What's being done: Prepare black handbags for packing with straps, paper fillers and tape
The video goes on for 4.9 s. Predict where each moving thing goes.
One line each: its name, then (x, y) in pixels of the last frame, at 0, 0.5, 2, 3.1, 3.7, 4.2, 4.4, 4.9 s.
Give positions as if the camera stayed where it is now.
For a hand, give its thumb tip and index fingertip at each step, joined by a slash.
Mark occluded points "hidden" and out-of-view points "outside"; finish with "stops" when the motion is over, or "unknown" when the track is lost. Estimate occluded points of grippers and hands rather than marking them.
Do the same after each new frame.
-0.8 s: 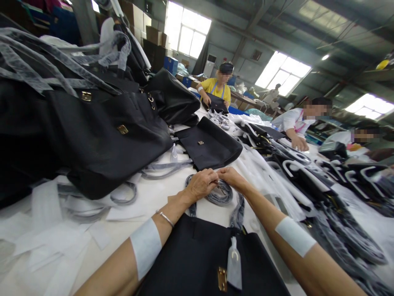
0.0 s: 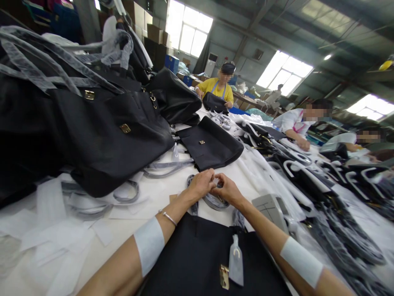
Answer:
black handbag: (214, 259) (212, 260) outside outside outside outside outside outside
coiled plastic-wrapped strap: (217, 196) (214, 193) (220, 245) (232, 229) (230, 226) (226, 230) stops
piece of clear tape: hidden hidden hidden (317, 258) (288, 274) outside (224, 265) (220, 246)
left hand: (212, 185)/(213, 181) (218, 177)/(220, 182) (232, 284)/(226, 255) (226, 270)/(219, 243) (223, 266)/(217, 239) (220, 262)/(217, 235) (222, 262)/(217, 234) (221, 259)/(218, 233)
right hand: (212, 190)/(213, 181) (219, 190)/(214, 188) (231, 267)/(236, 267) (323, 265)/(314, 265) unknown

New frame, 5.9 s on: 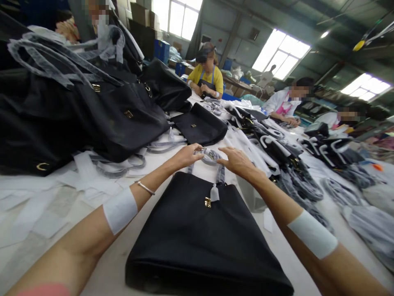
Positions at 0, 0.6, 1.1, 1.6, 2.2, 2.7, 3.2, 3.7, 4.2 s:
black handbag: (206, 234) (198, 256) (200, 277) (203, 285) outside (195, 244) (201, 236) (198, 233) (191, 223)
coiled plastic-wrapped strap: (211, 155) (214, 169) (214, 169) (214, 169) (214, 169) (214, 169) (214, 169) (214, 169) (216, 165)
left hand: (203, 156)/(202, 149) (185, 212)/(194, 201) (179, 252)/(190, 227) (142, 245)/(151, 230) outside/(146, 280) outside/(271, 277) (156, 254)/(168, 221) (170, 261)/(179, 234) (206, 184)/(198, 178)
right hand: (218, 161)/(217, 149) outside/(236, 284) outside/(231, 288) outside outside/(236, 290) unknown

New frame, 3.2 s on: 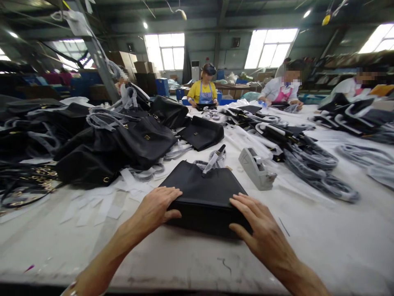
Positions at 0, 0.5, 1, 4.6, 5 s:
black handbag: (204, 197) (203, 197) (206, 203) (172, 205) (179, 218)
coiled plastic-wrapped strap: (217, 156) (217, 156) (215, 155) (189, 152) (189, 152)
left hand: (179, 214)/(183, 194) (187, 213)/(191, 199) (210, 171)/(205, 169) (114, 193)/(118, 189) (194, 170)/(198, 162)
right hand: (236, 223)/(232, 205) (235, 219)/(231, 204) (255, 186)/(251, 187) (208, 160)/(209, 162) (204, 160)/(206, 159)

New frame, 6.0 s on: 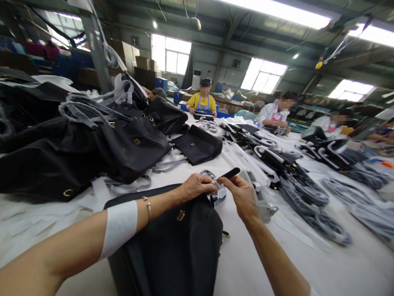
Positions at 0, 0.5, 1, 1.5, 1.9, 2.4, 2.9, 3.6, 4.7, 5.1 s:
black handbag: (172, 245) (172, 246) (170, 251) (169, 256) (168, 259) (164, 268) (162, 270) stops
left hand: (218, 189)/(217, 193) (214, 182)/(211, 183) (206, 194)/(206, 192) (203, 194)/(202, 193) (196, 201)/(196, 200) (191, 215)/(191, 212) (190, 218)/(191, 216) (177, 208)/(179, 206) (189, 216)/(188, 214) (187, 214)/(188, 214)
right hand: (223, 177)/(222, 178) (219, 179)/(220, 181) (213, 190)/(214, 194) (214, 200)/(207, 196) (210, 207)/(206, 201) (201, 217)/(197, 217) (197, 218)/(195, 222) (187, 220)/(184, 223) (193, 213)/(193, 217) (192, 212)/(193, 216)

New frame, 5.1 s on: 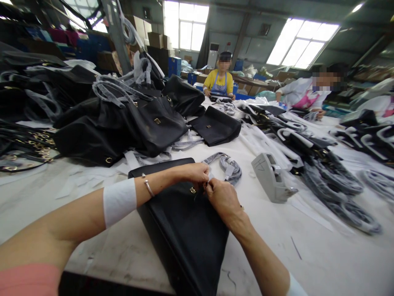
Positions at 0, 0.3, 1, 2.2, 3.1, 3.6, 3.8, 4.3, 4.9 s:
black handbag: (186, 224) (186, 224) (184, 228) (183, 230) (179, 231) (179, 230) (179, 231) (189, 222) (190, 216)
left hand: (205, 184)/(206, 184) (205, 184)/(205, 184) (205, 200)/(200, 199) (202, 200)/(195, 208) (200, 192)/(199, 198) (199, 196)/(199, 198) (201, 180)/(206, 175) (219, 178)/(211, 176) (227, 152)/(225, 160)
right hand: (209, 183)/(210, 188) (209, 183)/(210, 188) (214, 187)/(212, 191) (206, 190)/(205, 193) (202, 203)/(199, 198) (202, 202)/(199, 197) (207, 193)/(206, 191) (230, 159)/(229, 157) (231, 159)/(229, 156)

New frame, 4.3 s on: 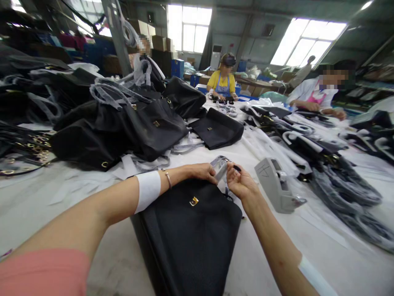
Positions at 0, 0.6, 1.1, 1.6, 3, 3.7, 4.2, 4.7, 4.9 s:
black handbag: (186, 234) (187, 227) (189, 228) (188, 225) (180, 246) (180, 243) (174, 238) (185, 225) (189, 229)
left hand: (219, 185)/(211, 183) (228, 158)/(226, 166) (214, 176)/(212, 174) (223, 172)/(225, 170) (192, 199)/(196, 200) (147, 179)/(149, 176) (113, 249)/(122, 235) (156, 218)/(159, 200) (162, 209)/(169, 197)
right hand: (231, 165)/(230, 162) (232, 164)/(230, 162) (233, 165)/(233, 163) (233, 166)/(232, 165) (209, 206)/(210, 205) (192, 223)/(188, 202) (174, 228)/(181, 204) (195, 226)/(190, 219) (210, 219)/(201, 230)

